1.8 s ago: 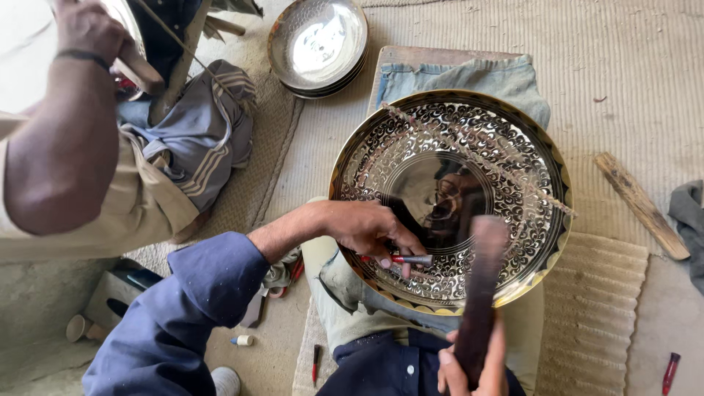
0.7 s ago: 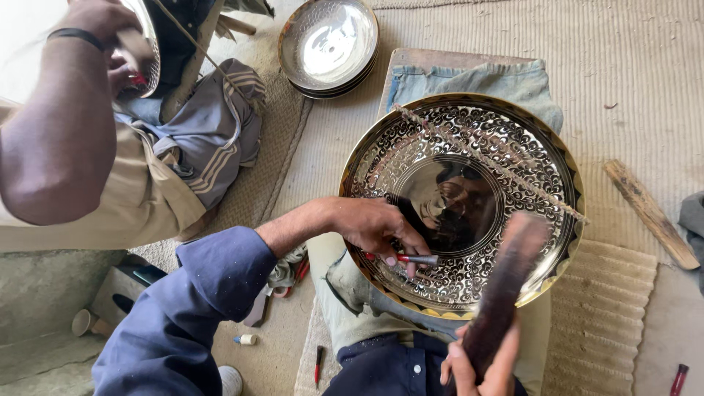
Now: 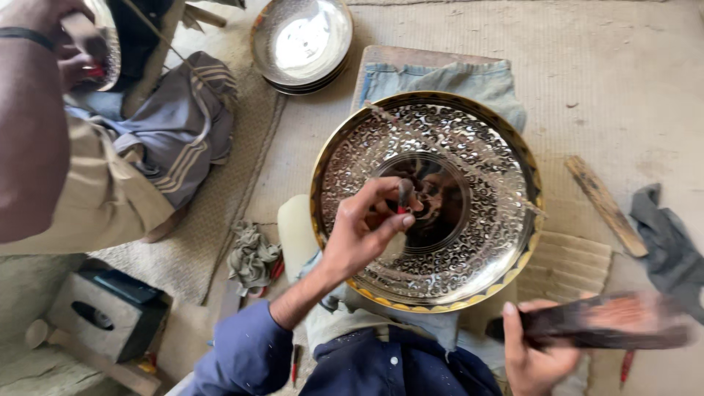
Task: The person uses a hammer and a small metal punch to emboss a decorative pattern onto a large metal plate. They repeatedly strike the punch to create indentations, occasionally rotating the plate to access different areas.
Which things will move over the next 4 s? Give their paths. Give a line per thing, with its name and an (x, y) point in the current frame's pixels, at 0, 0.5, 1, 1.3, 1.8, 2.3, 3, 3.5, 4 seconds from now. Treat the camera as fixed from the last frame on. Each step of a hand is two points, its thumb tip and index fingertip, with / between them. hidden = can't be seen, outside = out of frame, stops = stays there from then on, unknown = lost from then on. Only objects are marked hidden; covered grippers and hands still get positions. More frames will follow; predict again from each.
dark wooden mallet stick: (594, 323) (594, 244) (554, 168) (544, 162) (583, 192) (586, 191) (594, 200) (580, 193) (593, 203)
metal punch with red band: (404, 198) (426, 206) (421, 208) (422, 208) (429, 207) (434, 208) (442, 213) (440, 207) (445, 214)
left hand: (411, 218)/(408, 186) (444, 219)/(419, 192) (439, 218)/(416, 192) (438, 217)/(418, 192) (445, 217)/(419, 191) (448, 220)/(427, 193) (450, 220)/(434, 194) stops
right hand: (503, 308)/(537, 298) (539, 284)/(570, 273) (562, 244)/(602, 148) (573, 234)/(572, 140) (620, 209)/(520, 172) (633, 216)/(528, 162) (624, 217)/(531, 166) (623, 218)/(534, 164) (623, 223)/(538, 165)

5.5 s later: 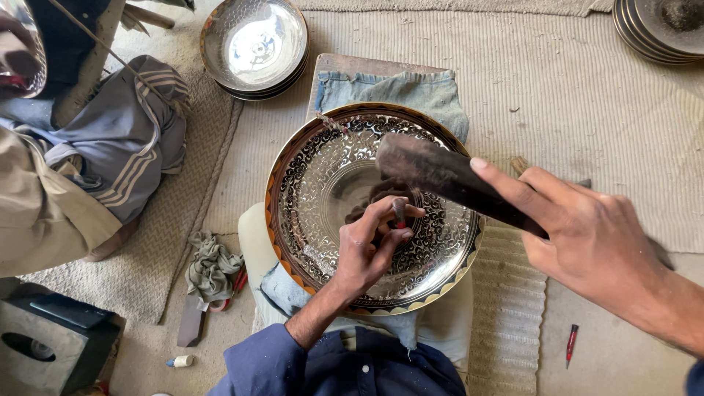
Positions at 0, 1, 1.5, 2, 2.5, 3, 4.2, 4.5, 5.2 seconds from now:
dark wooden mallet stick: (504, 198) (500, 201) (528, 220) (500, 203) (527, 225) (496, 212) (495, 210) (529, 234) (503, 217)
metal punch with red band: (399, 215) (399, 217) (399, 228) (401, 222) (399, 231) (403, 225) (400, 226) (398, 234) (402, 230)
left hand: (408, 230)/(401, 202) (404, 234)/(401, 207) (404, 234)/(399, 209) (404, 239)/(401, 212) (402, 240)/(403, 210) (400, 241)/(405, 211) (399, 245)/(402, 213) (399, 248)/(403, 217) (397, 250)/(403, 219)
right hand: (549, 224)/(476, 175) (541, 225)/(476, 178) (533, 229)/(481, 174) (536, 228)/(482, 178) (528, 234)/(487, 179) (531, 234)/(490, 185) (536, 242)/(493, 186) (535, 248)/(494, 188) (531, 252)/(500, 197)

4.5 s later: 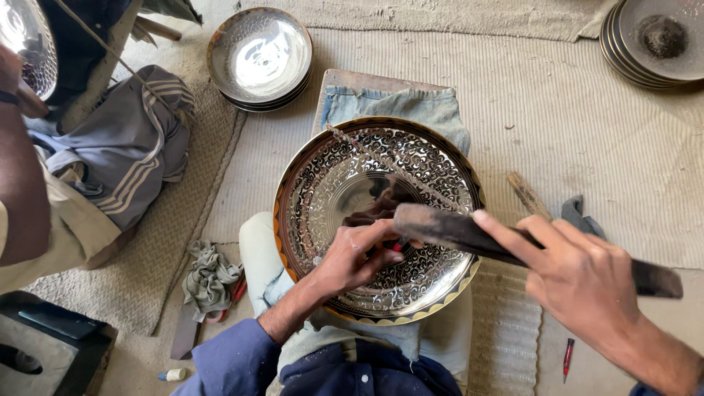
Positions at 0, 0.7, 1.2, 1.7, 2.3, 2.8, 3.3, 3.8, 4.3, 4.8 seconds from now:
dark wooden mallet stick: (526, 246) (501, 230) (518, 260) (506, 235) (505, 248) (503, 285) (510, 280) (484, 301) (518, 306) (477, 315)
metal punch with red band: (400, 244) (404, 240) (401, 246) (403, 246) (403, 248) (403, 253) (403, 256) (401, 261) stops
left hand: (401, 258)/(406, 228) (399, 260)/(405, 230) (397, 260)/(410, 231) (394, 262)/(410, 234) (394, 265)/(412, 237) (392, 267)/(413, 239) (386, 270)/(412, 248) (383, 271)/(414, 251) (371, 267)/(417, 255) (371, 272)/(415, 259)
right hand: (531, 260)/(493, 201) (527, 264)/(498, 210) (522, 270)/(502, 215) (525, 278)/(503, 222) (520, 293)/(505, 231) (508, 307)/(510, 244) (504, 320)/(510, 263) (494, 332)/(515, 279) (489, 344)/(510, 292) (481, 351)/(513, 300)

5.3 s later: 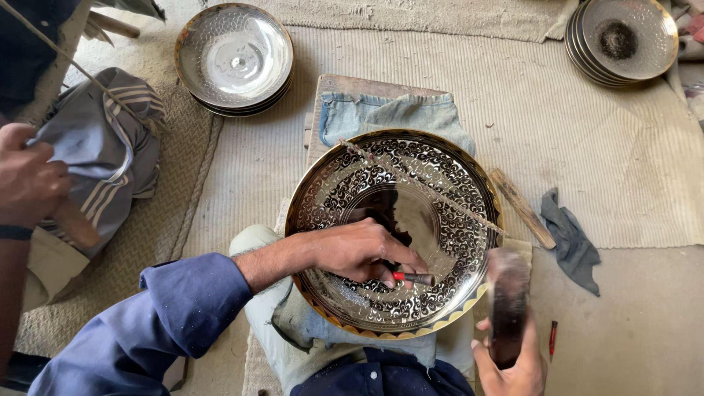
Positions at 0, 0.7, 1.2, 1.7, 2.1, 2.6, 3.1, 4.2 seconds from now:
dark wooden mallet stick: (507, 309) (473, 318) (491, 318) (484, 318) (492, 318) (469, 314) (501, 314) (459, 304)
metal punch with red band: (414, 278) (413, 279) (411, 280) (409, 280) (408, 278) (408, 274) (405, 274) (400, 268)
left hand: (392, 287)/(431, 270) (391, 286)/(433, 274) (388, 288)/(431, 275) (385, 286)/(428, 277) (384, 284)/(428, 276) (381, 282)/(423, 275) (380, 281)/(421, 273) (378, 274)/(418, 268)

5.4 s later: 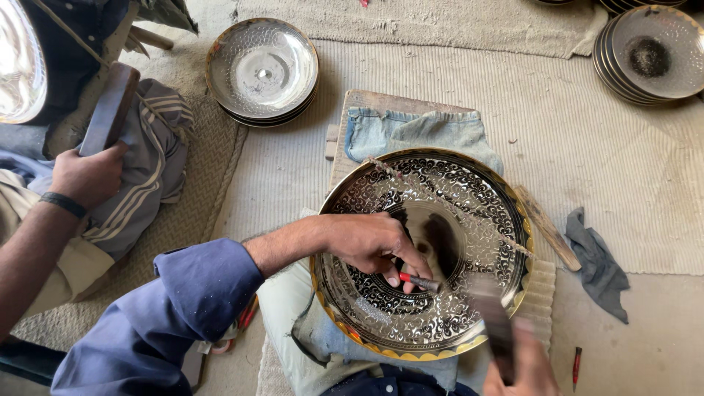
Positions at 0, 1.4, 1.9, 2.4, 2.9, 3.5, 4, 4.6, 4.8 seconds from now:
large engraved metal plate: (421, 253) (403, 251) (407, 263) (412, 264) (409, 262) (407, 258) (404, 255) stops
dark wooden mallet stick: (495, 328) (491, 382) stops
metal punch with red band: (419, 282) (301, 281) (306, 205) (306, 290) (322, 175) (311, 182) (188, 125) (331, 163) (337, 156)
left hand: (397, 285)/(436, 283) (309, 283)/(296, 295) (310, 211)/(291, 221) (310, 285)/(297, 297) (332, 184)/(323, 178) (324, 186)/(322, 177) (214, 145)/(197, 110) (344, 169)/(334, 154) (349, 165)/(339, 152)
right hand: (499, 352)/(513, 318) (524, 259)/(518, 230) (527, 272)/(531, 245) (525, 222)/(519, 207) (516, 227)/(518, 204) (519, 212)/(515, 196) (546, 222)/(545, 195) (514, 251)/(533, 225) (506, 279)/(529, 251)

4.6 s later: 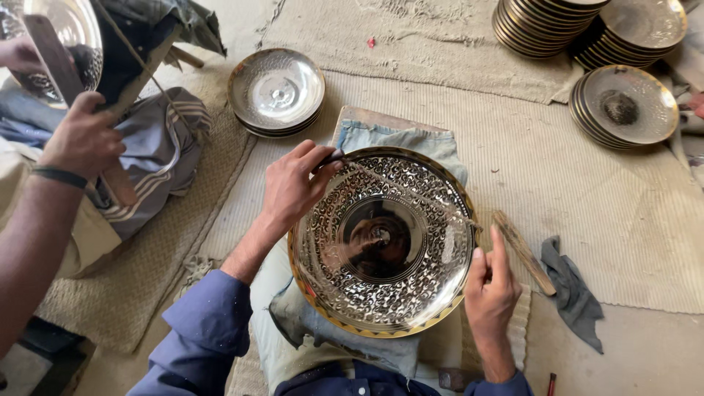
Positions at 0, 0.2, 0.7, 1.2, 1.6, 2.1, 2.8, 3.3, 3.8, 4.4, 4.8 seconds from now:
dark wooden mallet stick: (455, 379) (455, 379) (455, 379) (455, 379) (455, 379) (490, 388) (577, 283) (524, 222) (495, 207) (522, 231) (518, 223)
metal punch with red band: (329, 160) (334, 155) (332, 154) (325, 158) (352, 248) (420, 273) (425, 271) stops
left hand: (338, 165)/(332, 154) (343, 163)/(336, 153) (342, 163)/(337, 156) (341, 162)/(323, 164) (334, 249)/(347, 230) (429, 297)/(420, 260) (439, 293)/(422, 258) stops
right hand: (479, 253)/(495, 230) (471, 278)/(492, 254) (478, 220)/(481, 206) (481, 229)/(481, 215) (496, 312)/(502, 290) (483, 391)/(492, 365) (544, 345)/(549, 308) (528, 286)/(532, 235) (531, 269)/(501, 201) (557, 267)/(486, 217) (557, 267)/(484, 214)

